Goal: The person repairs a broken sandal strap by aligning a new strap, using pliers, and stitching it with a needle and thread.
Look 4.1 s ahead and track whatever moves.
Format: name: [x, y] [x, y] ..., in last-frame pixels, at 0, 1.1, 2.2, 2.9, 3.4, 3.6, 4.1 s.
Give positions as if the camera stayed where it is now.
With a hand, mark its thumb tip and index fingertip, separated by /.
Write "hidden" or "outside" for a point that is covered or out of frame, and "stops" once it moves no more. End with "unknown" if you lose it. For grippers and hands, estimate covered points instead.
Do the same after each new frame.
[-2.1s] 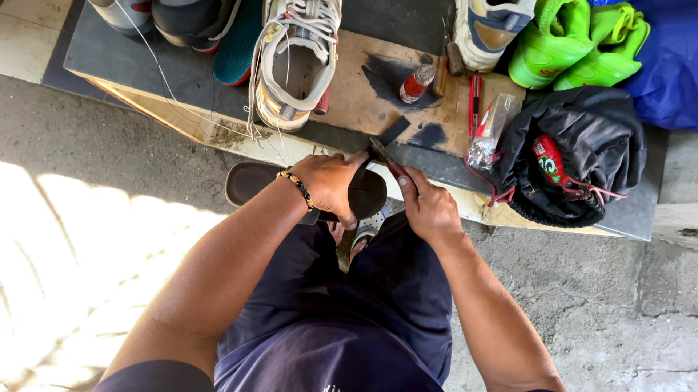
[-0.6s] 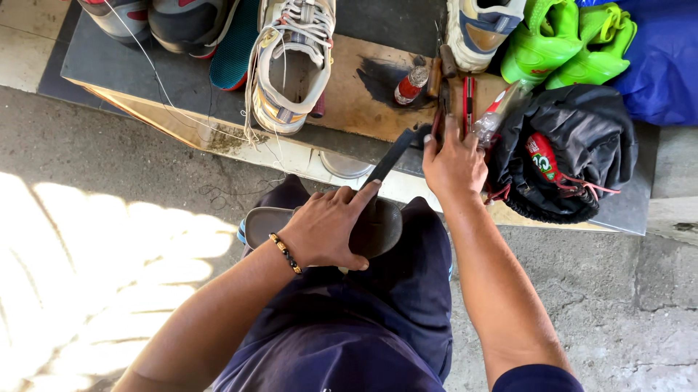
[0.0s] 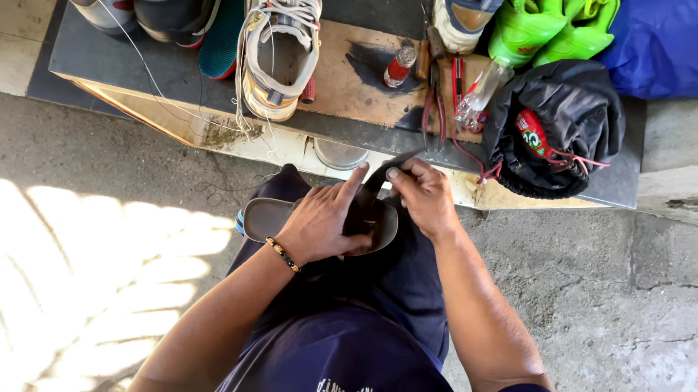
brown leather sandal: [322, 223] [316, 243] [305, 248] [293, 248] [337, 249] [332, 244] [327, 238]
left hand: [374, 245]/[361, 162] [359, 214]/[362, 207] [345, 229]/[347, 226] [332, 229]/[334, 223] [382, 222]/[380, 220] [374, 221]/[374, 220] [289, 119]/[281, 116]
right hand: [390, 171]/[391, 176] [377, 240]/[376, 236] [366, 258]/[366, 258] [357, 253]/[356, 252] [403, 230]/[406, 230] [393, 207]/[395, 206] [329, 140]/[336, 130]

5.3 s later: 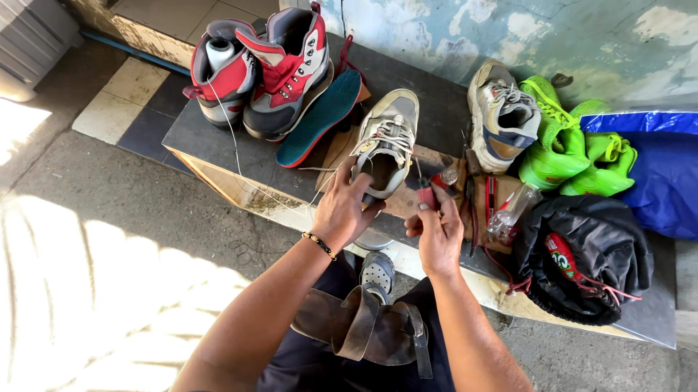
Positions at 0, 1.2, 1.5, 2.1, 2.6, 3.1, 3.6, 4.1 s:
red-handled stitching awl: [425, 194] [417, 225] [424, 225] [421, 168] [453, 161] [404, 203] [655, 355] [530, 279]
black thread spool: hidden [350, 118] [353, 109] [366, 154] [384, 172] [399, 136] [250, 88] [370, 159]
white and grey sneaker with yellow heel: [385, 144] [390, 158] stops
left hand: [382, 207]/[371, 183] [343, 139]/[358, 127] [328, 126]/[341, 94] [323, 168]/[342, 132] [318, 147]/[328, 126] [404, 152]/[399, 119] [264, 93]/[262, 102] [364, 167]/[359, 154]
right hand: [425, 209]/[430, 189] [420, 241]/[411, 227] [412, 234]/[410, 223] [425, 146]/[406, 135] [431, 158]/[426, 154] [388, 220]/[393, 216] [610, 356]/[586, 335] [504, 282]/[493, 272]

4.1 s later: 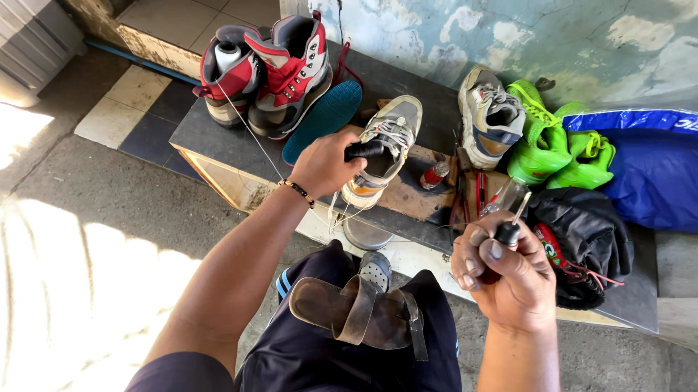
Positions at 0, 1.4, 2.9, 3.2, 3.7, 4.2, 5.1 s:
red-handled stitching awl: [507, 233] [427, 206] [465, 218] [452, 223] [445, 217] [452, 216] [453, 240]
black thread spool: [366, 150] [300, 133] stops
left hand: [360, 161]/[356, 150] [375, 189]/[393, 177] [352, 142]/[366, 134] [416, 219]/[437, 192] [418, 211]/[435, 183] [321, 121]/[331, 97] [400, 210]/[422, 195]
right hand: [488, 249]/[478, 242] [407, 215]/[408, 219] [445, 227]/[444, 230] [430, 233]/[428, 232] [421, 226]/[422, 226] [432, 226]/[433, 229] [428, 247]/[430, 251]

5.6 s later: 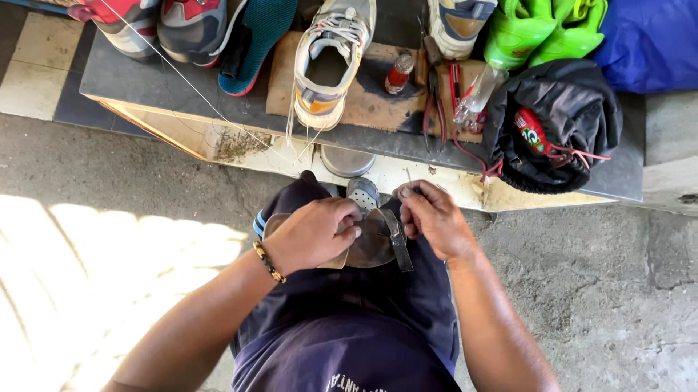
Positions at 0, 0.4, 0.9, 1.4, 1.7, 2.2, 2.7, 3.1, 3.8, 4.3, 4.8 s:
brown leather sandal: [336, 240] [334, 246] [325, 261] [319, 250] [333, 242] [327, 242] [307, 250] [317, 235] stops
red-handled stitching awl: [413, 189] [412, 200] [419, 212] [400, 220] [424, 205] [411, 215] [398, 229] [404, 231] [416, 253] [407, 257] [411, 265]
left hand: [357, 228]/[352, 223] [357, 245]/[347, 211] [347, 261]/[341, 230] [320, 234]/[315, 216] [321, 220]/[321, 214] [321, 217]/[320, 208] [301, 225]/[303, 215] [331, 231]/[335, 217] [376, 255]/[376, 247] [374, 250]/[382, 248] [380, 256]/[379, 247]
right hand: [403, 192]/[396, 196] [402, 204]/[395, 202] [408, 216]/[405, 216] [384, 233]/[387, 223] [398, 214]/[407, 206] [392, 225]/[398, 215] [377, 234]/[384, 221] [385, 233]/[391, 223] [411, 256]/[400, 243] [398, 258]/[384, 237] [397, 273]/[387, 245]

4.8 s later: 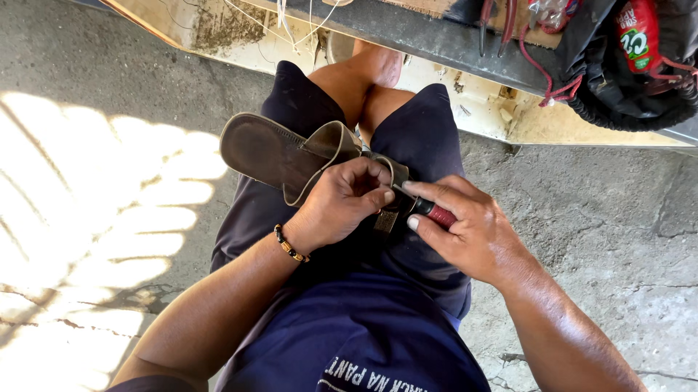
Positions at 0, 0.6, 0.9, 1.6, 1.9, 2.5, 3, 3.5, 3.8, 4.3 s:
brown leather sandal: [316, 168] [317, 166] [316, 167] [333, 154] stops
red-handled stitching awl: [432, 211] [430, 202] [429, 201] [440, 209] [439, 208] [435, 211] [418, 205] [418, 206] [435, 217] [420, 206]
left hand: [391, 193]/[391, 182] [393, 185]/[395, 180] [394, 187]/[393, 183] [414, 199]/[411, 194] [409, 198]/[408, 193] [411, 201]/[409, 193] [405, 192]/[403, 190] [401, 195]/[399, 191] stops
right hand: [413, 218]/[405, 183] [422, 201]/[405, 183] [423, 203]/[404, 184] [437, 213]/[422, 201] [438, 216]/[416, 207] [432, 213]/[426, 209] [422, 215]/[413, 203] [414, 213]/[403, 203] [418, 205]/[410, 203] [416, 212]/[405, 210]

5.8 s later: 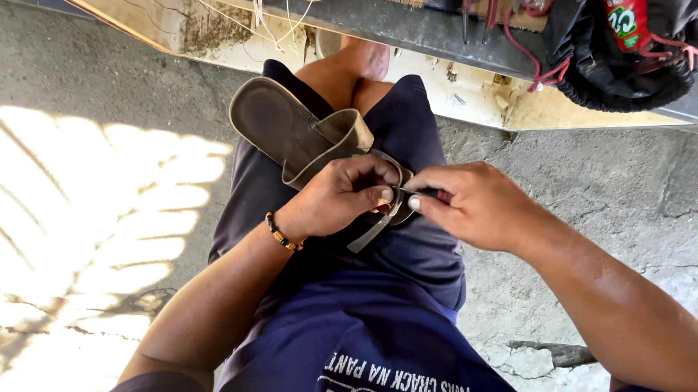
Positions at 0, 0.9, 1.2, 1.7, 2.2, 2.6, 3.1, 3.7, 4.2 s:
red-handled stitching awl: [430, 194] [432, 191] [434, 189] [433, 189] [432, 189] [427, 188] [427, 189] [413, 191] hidden
left hand: [392, 190]/[398, 185] [372, 181]/[378, 180] [370, 190]/[375, 185] [355, 183]/[355, 186] [360, 180]/[362, 182] [396, 183]/[390, 188] [379, 195]/[386, 181] [390, 199]/[395, 194] [398, 194]/[402, 188]
right hand: [428, 201]/[412, 198] [423, 193]/[416, 180] [423, 193]/[416, 180] [421, 191]/[415, 179] [420, 192]/[415, 180] [421, 191]/[418, 182] [418, 190]/[420, 186] [415, 194]/[417, 184] [420, 189]/[426, 175]

